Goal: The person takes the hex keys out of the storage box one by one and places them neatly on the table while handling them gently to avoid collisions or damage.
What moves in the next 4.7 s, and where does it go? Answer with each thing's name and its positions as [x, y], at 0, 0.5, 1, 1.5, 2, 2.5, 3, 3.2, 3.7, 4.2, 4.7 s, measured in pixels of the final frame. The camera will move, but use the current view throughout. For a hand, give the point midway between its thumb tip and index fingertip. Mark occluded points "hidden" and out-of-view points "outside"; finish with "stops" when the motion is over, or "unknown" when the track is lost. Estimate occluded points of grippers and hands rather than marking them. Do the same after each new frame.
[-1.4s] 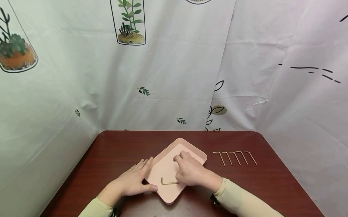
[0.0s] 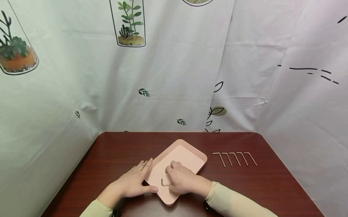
gold L-shaped hex key: [166, 185] [166, 185] [166, 185] [166, 185] [165, 185] [166, 186] [167, 184] [168, 181] [172, 174] [175, 171] [180, 168]
right hand: [168, 183] [169, 185] [170, 187] [169, 187] [169, 188] [170, 190] [171, 188] [172, 186] [175, 180] [178, 176] [184, 172]

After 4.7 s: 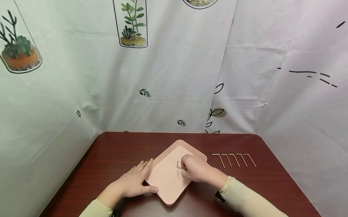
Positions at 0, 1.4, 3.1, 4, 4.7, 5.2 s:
gold L-shaped hex key: [181, 168] [203, 160] [228, 152] [241, 150] [247, 151] [251, 153]
right hand: [184, 173] [205, 165] [230, 155] [244, 154] [250, 153] [255, 156]

